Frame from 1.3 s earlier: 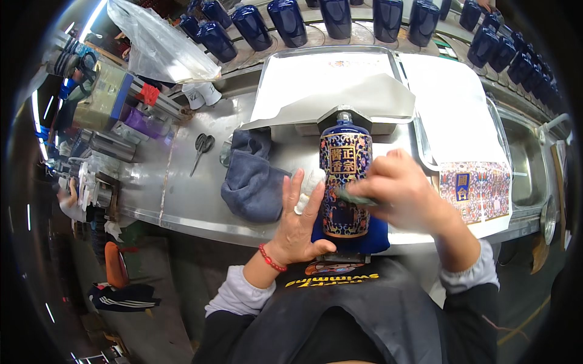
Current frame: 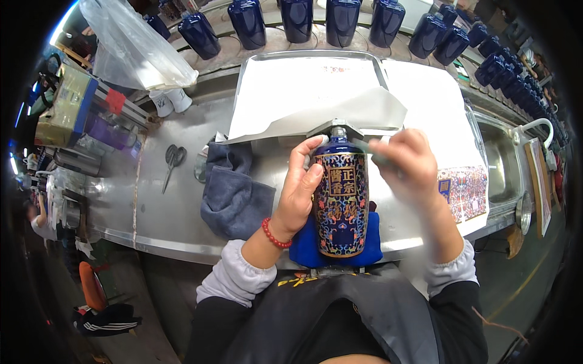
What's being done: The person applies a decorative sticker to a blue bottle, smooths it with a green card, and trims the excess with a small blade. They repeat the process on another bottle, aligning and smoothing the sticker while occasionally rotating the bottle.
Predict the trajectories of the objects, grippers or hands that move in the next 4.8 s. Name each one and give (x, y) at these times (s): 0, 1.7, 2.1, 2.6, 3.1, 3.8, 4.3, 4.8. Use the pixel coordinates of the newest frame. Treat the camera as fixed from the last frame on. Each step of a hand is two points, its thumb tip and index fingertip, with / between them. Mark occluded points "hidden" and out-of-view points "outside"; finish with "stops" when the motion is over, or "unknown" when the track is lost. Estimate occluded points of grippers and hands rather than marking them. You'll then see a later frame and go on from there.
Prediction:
blue bottle with ornate label: (341, 200) (319, 275) (200, 339) (212, 310) (233, 293) hidden hidden hidden
glossy blue bottle: hidden hidden hidden hidden hidden (336, 26) (336, 15) (342, 70)
green scraper card: (378, 158) (407, 250) (356, 260) (349, 241) (342, 220) hidden hidden hidden
left hand: (317, 165)/(322, 140) (270, 259)/(263, 247) (185, 353)/(175, 352) (209, 309)/(206, 312) (232, 291)/(230, 296) (204, 290)/(196, 285) (266, 228)/(252, 203) (324, 231)/(289, 129)
right hand: (367, 175)/(364, 155) (405, 254)/(404, 236) (353, 258)/(335, 231) (295, 225)/(276, 218) (335, 209)/(319, 192) outside outside unknown

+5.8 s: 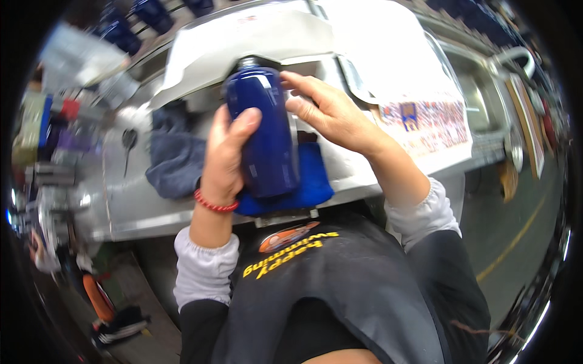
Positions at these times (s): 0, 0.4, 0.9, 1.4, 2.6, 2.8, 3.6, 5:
glossy blue bottle: (262, 132) (275, 123) (275, 123) (275, 123) (270, 130) (263, 125) (265, 126) (273, 138)
ornate patterned sticker: (419, 123) (419, 123) (411, 124) (407, 126) (387, 52) (395, 45) (401, 29) (400, 41)
left hand: (253, 112)/(254, 101) (331, 162)/(329, 125) (381, 108)/(380, 113) (379, 108)/(373, 112) (288, 195)/(263, 136) (280, 185)/(227, 119) (293, 186)/(290, 141) (289, 190)/(242, 141)
right hand: (297, 100)/(289, 77) (429, 124)/(418, 105) (418, 127)/(399, 105) (414, 107)/(402, 89) (400, 35)/(406, 35) (408, 24)/(412, 22) outside (412, 16)/(420, 14)

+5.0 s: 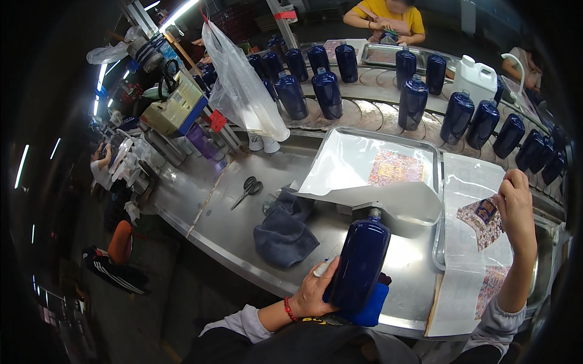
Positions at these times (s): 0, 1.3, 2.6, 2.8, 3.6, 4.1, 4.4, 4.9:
green scraper card: hidden hidden hidden hidden (390, 305) (385, 304) (386, 302) (382, 293)
ornate patterned sticker: (484, 219) (371, 309) (386, 238) (360, 265) stops
left hand: (348, 303)/(339, 254) (344, 315)/(344, 252) (357, 229)/(360, 221) (331, 270)/(339, 263) (354, 290)/(349, 260) (351, 292)/(347, 259) (350, 292)/(347, 260) (349, 289)/(360, 264)
right hand: (500, 197)/(507, 196) (401, 308)/(422, 311) (405, 253)/(420, 256) (381, 306)/(381, 306) (392, 301)/(394, 290) (387, 298)/(390, 287) (387, 297)/(389, 285) (383, 291)/(386, 276)

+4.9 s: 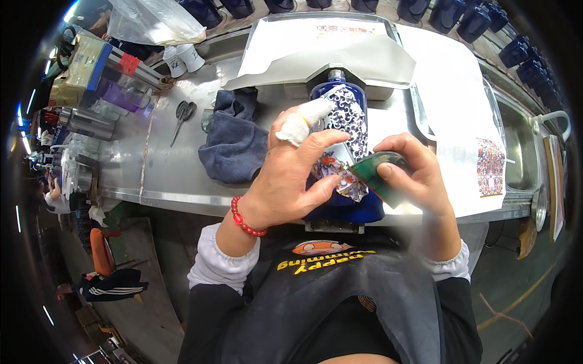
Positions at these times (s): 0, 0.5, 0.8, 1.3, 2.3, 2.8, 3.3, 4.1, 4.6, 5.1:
green scraper card: (378, 174) (400, 152) (388, 149) (446, 154) hidden hidden hidden hidden hidden hidden
ornate patterned sticker: (343, 141) (350, 148) (351, 147) (356, 173) (340, 141) (343, 135) (343, 140) (345, 125) (341, 121) (338, 121)
left hand: (336, 179)/(340, 141) (337, 181)/(337, 176) (329, 178)/(329, 174) (301, 183)/(292, 173) (305, 98)/(304, 100) (300, 99)/(298, 91) (344, 160)/(330, 106) (346, 159)/(320, 96) (340, 154)/(318, 93) (338, 153)/(312, 93)
right hand: (379, 170)/(376, 151) (399, 174)/(389, 155) (361, 188)/(367, 160) (413, 186)/(428, 181) (372, 100)/(379, 103) (390, 113)/(386, 85) (363, 158)/(369, 108) (369, 149)/(376, 102) (367, 148)/(375, 98) (362, 149)/(372, 96)

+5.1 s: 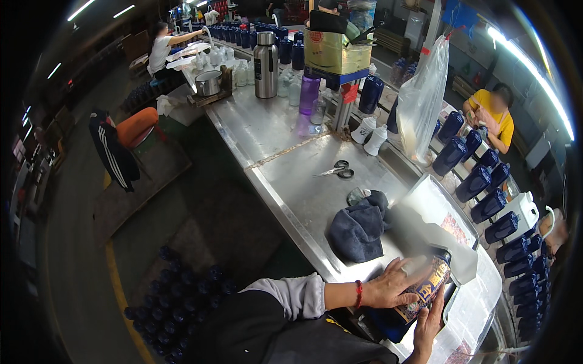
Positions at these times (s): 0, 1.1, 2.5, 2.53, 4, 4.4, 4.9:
ornate patterned sticker: (425, 288) (416, 299) stops
left hand: (416, 302)/(429, 265) (409, 310)/(424, 273) (403, 311)/(428, 270) (399, 314)/(427, 273) (400, 309)/(423, 264) (398, 310)/(425, 269) (393, 317)/(433, 281)
right hand: (425, 308)/(443, 286) (416, 315)/(436, 293) (413, 323)/(441, 290) (409, 325)/(439, 290) (407, 319)/(438, 288) (409, 324)/(439, 290) (396, 330)/(435, 291)

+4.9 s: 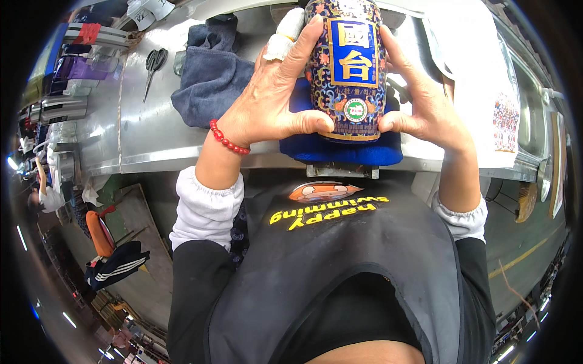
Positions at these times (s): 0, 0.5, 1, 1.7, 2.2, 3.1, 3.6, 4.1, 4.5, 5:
green scraper card: (400, 84) (399, 86) (397, 89) (398, 89) (401, 78) (408, 70) (396, 82) (423, 59) (338, 96) (397, 67)
left hand: (346, 128)/(333, 18) (328, 134)/(323, 23) (330, 128)/(306, 27) (332, 150)/(306, 68) (335, 91)/(312, 23) (347, 100)/(318, 3) (333, 137)/(323, 20) (339, 137)/(328, 25) (336, 143)/(302, 24) (343, 175)/(329, 70)
right hand: (378, 142)/(380, 34) (377, 142)/(379, 34) (376, 142)/(380, 28) (380, 141)/(385, 29) (381, 131)/(387, 22) (382, 125)/(379, 13) (374, 140)/(375, 26) (397, 94)/(395, 33) (354, 66)/(349, 48) (391, 81)/(387, 66)

